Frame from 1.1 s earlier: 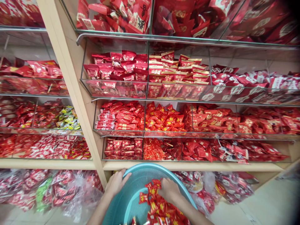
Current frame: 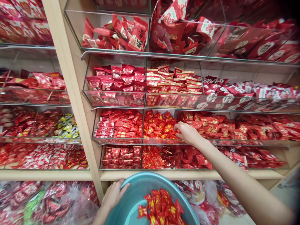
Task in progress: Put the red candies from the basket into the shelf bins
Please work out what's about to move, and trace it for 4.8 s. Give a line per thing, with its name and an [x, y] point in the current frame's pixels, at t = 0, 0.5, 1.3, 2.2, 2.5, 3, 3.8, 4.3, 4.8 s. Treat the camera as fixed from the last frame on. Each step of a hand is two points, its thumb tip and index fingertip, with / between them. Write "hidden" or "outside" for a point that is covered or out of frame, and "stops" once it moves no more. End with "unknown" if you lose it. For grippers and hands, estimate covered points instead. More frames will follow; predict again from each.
teal plastic basket: [151, 213] [151, 214] [151, 220] [150, 219] [150, 216] [151, 211] [151, 211] [151, 217] [149, 221]
red candy with yellow print: hidden [177, 130] [170, 190] hidden hidden hidden hidden hidden hidden
red candy with yellow print: hidden hidden hidden hidden hidden hidden hidden [174, 127] [167, 194]
right hand: [178, 132]/[175, 130] [178, 128]/[177, 131] [174, 184]/[173, 189] [178, 194]/[174, 199] [181, 199]/[175, 200] [170, 147]/[168, 148] [168, 131]/[168, 133] [172, 123]/[174, 125] [169, 187]/[170, 191]

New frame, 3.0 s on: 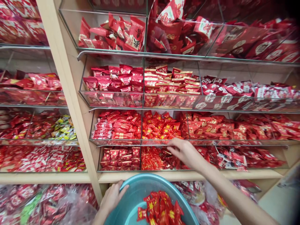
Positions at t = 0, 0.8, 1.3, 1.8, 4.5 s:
teal plastic basket: [150, 214] [150, 214] [150, 220] [148, 224] hidden
red candy with yellow print: hidden hidden [173, 128] [166, 196] hidden
left hand: [127, 185]/[125, 186] [127, 185]/[124, 187] [127, 185]/[125, 186] [127, 185]/[125, 186] [157, 222]/[157, 214]
right hand: [169, 148]/[167, 149] [167, 132]/[167, 133] [171, 124]/[173, 126] [169, 189]/[169, 193] unknown

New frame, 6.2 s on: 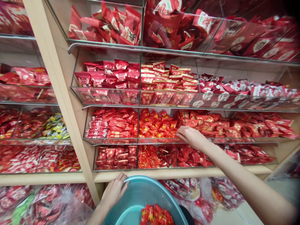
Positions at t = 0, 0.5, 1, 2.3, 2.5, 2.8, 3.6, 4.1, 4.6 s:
teal plastic basket: [143, 214] [143, 220] outside [142, 220] [142, 219] [142, 217] [142, 218] outside outside
red candy with yellow print: hidden [177, 126] [166, 205] hidden hidden hidden hidden hidden hidden
red candy with yellow print: hidden hidden hidden hidden hidden hidden [169, 131] [161, 153] [159, 199]
right hand: [177, 133]/[180, 138] [180, 122]/[180, 123] [170, 199]/[171, 207] [152, 207]/[152, 206] [160, 162]/[156, 161] [167, 132]/[167, 130] [172, 130]/[171, 131] [169, 152]/[167, 154] [164, 195]/[163, 201]

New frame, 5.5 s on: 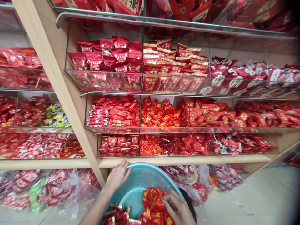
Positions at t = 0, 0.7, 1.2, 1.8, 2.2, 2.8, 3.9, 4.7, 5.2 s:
teal plastic basket: [144, 206] [144, 203] [143, 198] [143, 196] [143, 196] [143, 200] [144, 203] [142, 195] [141, 193]

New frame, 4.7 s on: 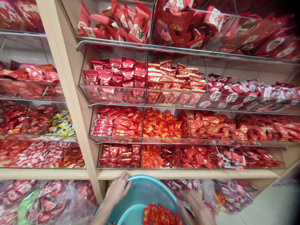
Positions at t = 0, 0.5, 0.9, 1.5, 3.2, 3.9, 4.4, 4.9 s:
teal plastic basket: [143, 213] [142, 210] [142, 212] [144, 215] [144, 217] [143, 215] [143, 216] [145, 220]
red candy with yellow print: hidden hidden hidden hidden hidden hidden [160, 131] [172, 128]
right hand: [181, 194]/[178, 187] [167, 130]/[169, 129] [169, 131]/[168, 132] [171, 126]/[169, 125] [177, 209]/[174, 201] [159, 135]/[164, 136] [162, 131]/[162, 134] [173, 125]/[172, 127]

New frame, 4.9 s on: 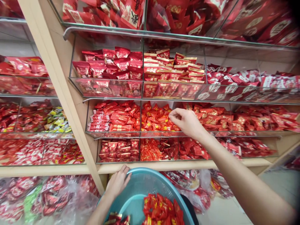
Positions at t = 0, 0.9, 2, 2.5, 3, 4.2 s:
red candy with yellow print: [170, 121] [172, 208] hidden hidden hidden hidden
red candy with yellow print: hidden hidden hidden [163, 127] [168, 124] [164, 190]
right hand: [171, 118]/[170, 120] [176, 201]/[178, 209] [170, 130]/[170, 132] [167, 126]/[167, 128] [171, 123]/[169, 123] [170, 186]/[166, 188]

